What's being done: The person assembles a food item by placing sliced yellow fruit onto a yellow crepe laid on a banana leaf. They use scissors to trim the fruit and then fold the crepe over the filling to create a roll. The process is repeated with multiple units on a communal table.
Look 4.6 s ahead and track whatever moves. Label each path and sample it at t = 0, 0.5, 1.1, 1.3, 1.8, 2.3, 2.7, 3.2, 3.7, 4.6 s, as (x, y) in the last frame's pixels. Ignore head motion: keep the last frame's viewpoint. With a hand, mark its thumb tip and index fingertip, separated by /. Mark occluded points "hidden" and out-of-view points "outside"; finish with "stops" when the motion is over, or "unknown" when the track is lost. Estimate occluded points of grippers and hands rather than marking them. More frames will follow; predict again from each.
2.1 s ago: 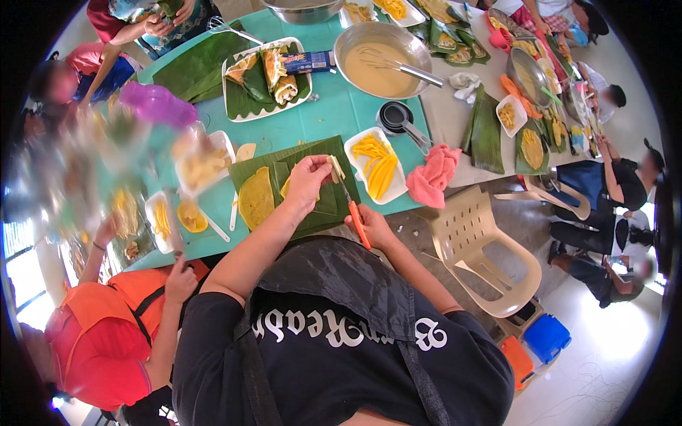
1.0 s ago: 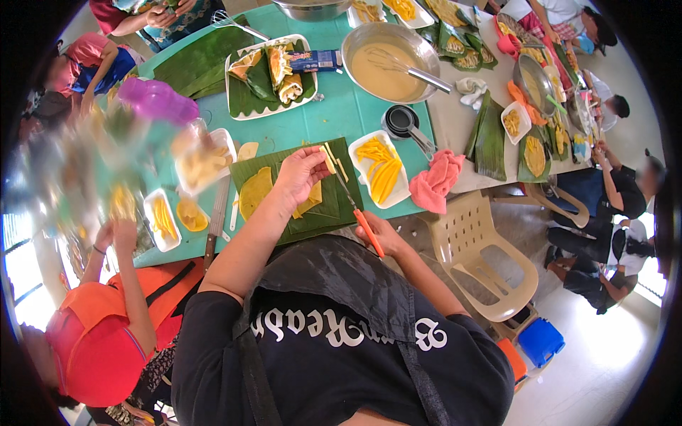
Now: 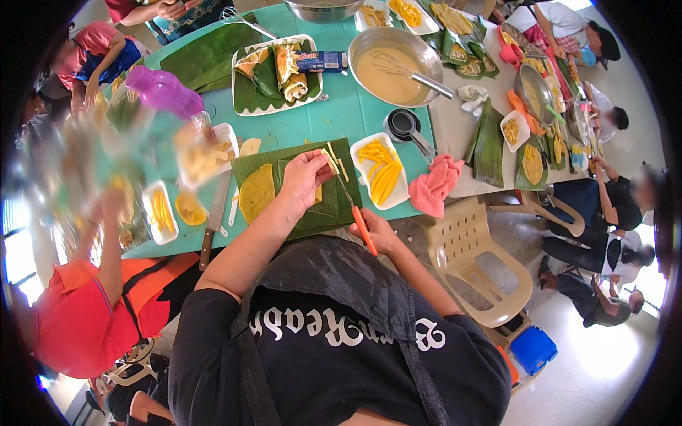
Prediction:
orange-handled scissors: (356, 215) (358, 214) (357, 212) (357, 211) (356, 210) (354, 211) (353, 209) (349, 205) (340, 202) (260, 127)
pale cheese stick: (331, 163) (333, 163) (333, 163) (333, 161) (330, 158) (327, 158) (330, 161) (328, 161) (317, 160) (248, 195)
left hand: (324, 155)/(323, 153) (327, 154)/(325, 151) (325, 154)/(325, 153) (324, 153)/(324, 152) (319, 152)/(325, 137) (317, 152)/(322, 140) (319, 153)/(325, 145) (318, 153)/(323, 146) (308, 154)/(313, 143) (233, 189)/(235, 183)
right hand: (347, 227)/(359, 227) (348, 227)/(361, 226) (348, 223)/(360, 224) (348, 222)/(359, 223) (351, 222)/(353, 221) (352, 220)/(353, 226) (348, 218)/(352, 223) (343, 217)/(349, 223) (334, 211)/(335, 215) (273, 141)/(273, 129)

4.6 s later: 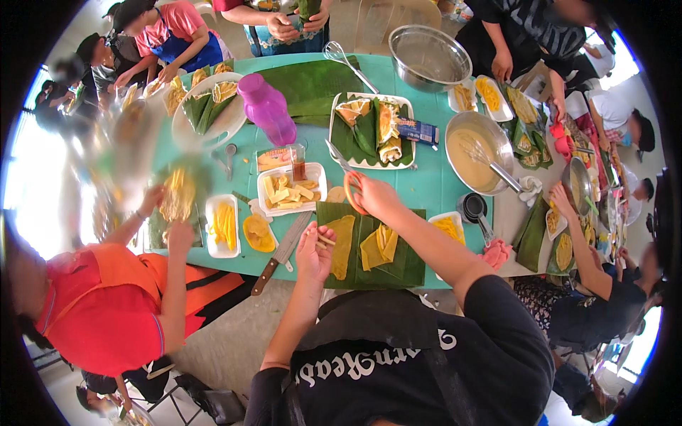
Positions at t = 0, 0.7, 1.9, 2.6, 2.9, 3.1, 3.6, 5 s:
orange-handled scissors: (348, 178) (322, 150) (327, 157) hidden hidden hidden hidden hidden
pale cheese stick: (325, 240) (314, 245) (393, 245) (393, 237) (388, 238) stops
pale cheese stick: (322, 246) (309, 252) (361, 257) (379, 265) (378, 265) (375, 263) hidden hidden
left hand: (311, 231)/(314, 225) (301, 235)/(305, 229) (369, 256)/(369, 250) (388, 261)/(381, 260) (386, 261)/(378, 260) (383, 260)/(375, 256) (384, 259)/(383, 246) (388, 267)/(383, 252)
right hand: (358, 194)/(359, 182) (333, 167)/(339, 161) (396, 243)/(397, 242) (396, 232)/(397, 229) (391, 233)/(392, 229) (386, 235)/(388, 230) (385, 234)/(388, 227) (399, 241)/(396, 228)

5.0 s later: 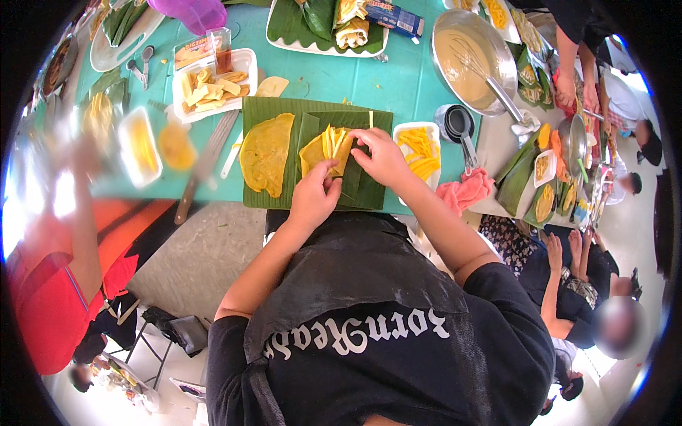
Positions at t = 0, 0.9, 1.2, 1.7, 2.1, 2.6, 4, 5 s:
left hand: (339, 183)/(333, 162) (350, 190)/(344, 171) (352, 194)/(348, 173) (342, 189)/(339, 168) (339, 187)/(334, 162) (339, 185)/(334, 159) (339, 180)/(334, 153) (340, 182)/(335, 150)
right hand: (356, 150)/(353, 133) (353, 163)/(364, 144) (359, 161)/(367, 140) (346, 158)/(357, 131) (347, 157)/(355, 133) (345, 154)/(352, 134) (347, 145)/(349, 127) (351, 144)/(343, 128)

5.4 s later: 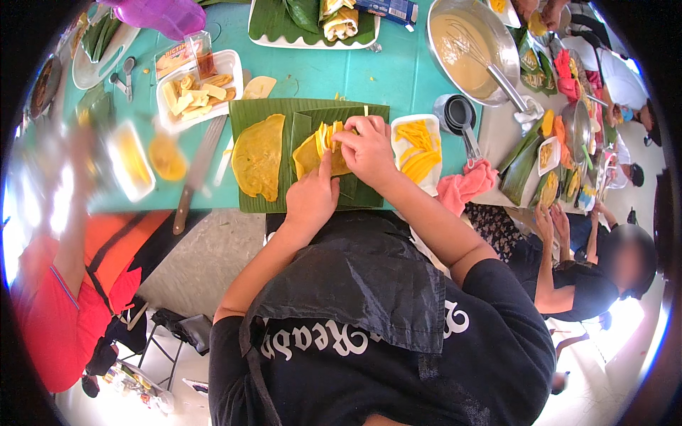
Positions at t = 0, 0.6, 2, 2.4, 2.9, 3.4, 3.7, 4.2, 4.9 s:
left hand: (335, 182)/(326, 153) (331, 183)/(322, 165) (314, 166)/(315, 152) (312, 169)/(316, 152) (309, 166)/(317, 149) (307, 168)/(316, 151) (307, 171)/(316, 152) (308, 176)/(315, 151) (312, 180)/(309, 140)
right hand: (346, 144)/(338, 139) (340, 158)/(333, 151) (328, 177)/(335, 165) (328, 174)/(336, 166) (334, 169)/(339, 165) (323, 154)/(326, 155) (322, 144)/(323, 146) (320, 135)/(317, 132) (318, 175)/(318, 164)

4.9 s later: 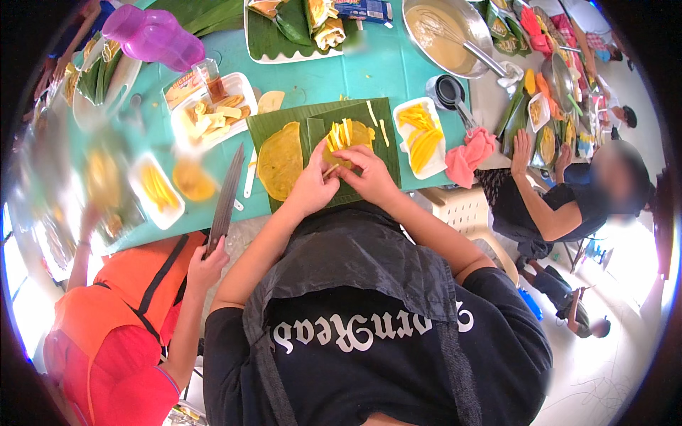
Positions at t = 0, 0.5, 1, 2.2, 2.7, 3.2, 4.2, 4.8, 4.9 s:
pale cheese stick: (330, 170) (346, 156) (360, 146) (334, 142) stops
pale cheese stick: (372, 113) (372, 113) (372, 113) (372, 113) (372, 113) (371, 109) (363, 112) (358, 135) (357, 135)
left hand: (334, 176)/(324, 141) (343, 172)/(336, 143) (341, 158)/(337, 143) (333, 165)/(329, 153) (337, 165)/(336, 147) (339, 167)/(340, 148) (329, 165)/(331, 146) (336, 169)/(340, 149) (340, 172)/(345, 151)
right hand: (339, 170)/(337, 160) (356, 158)/(356, 154) (363, 149)/(364, 147) (338, 138)/(331, 133) (331, 133)/(325, 128) (371, 114)/(370, 107) (366, 113)/(368, 107) (356, 131)/(360, 126) (355, 129)/(359, 125)

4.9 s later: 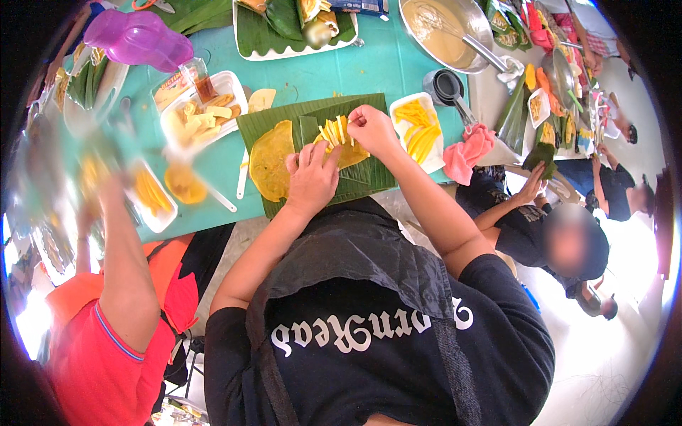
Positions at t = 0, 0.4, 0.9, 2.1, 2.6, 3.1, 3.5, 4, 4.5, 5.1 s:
pale cheese stick: hidden hidden (379, 128) (344, 127) stops
left hand: (334, 171)/(338, 150) (352, 180)/(359, 156) (355, 178)/(359, 152) (317, 176)/(317, 157) (312, 175)/(320, 161) (320, 175)/(328, 161) (329, 178)/(334, 162) (350, 174)/(349, 164) (363, 156)/(351, 153) (352, 153)/(347, 156)
right hand: (348, 126)/(353, 121) (348, 121)/(351, 119) (376, 116)/(376, 111) (346, 135)/(349, 123) (353, 136)/(358, 127) (360, 151)/(372, 139) (357, 150)/(363, 138) (366, 153)/(360, 145) (366, 148)/(354, 144) (364, 144)/(356, 143)

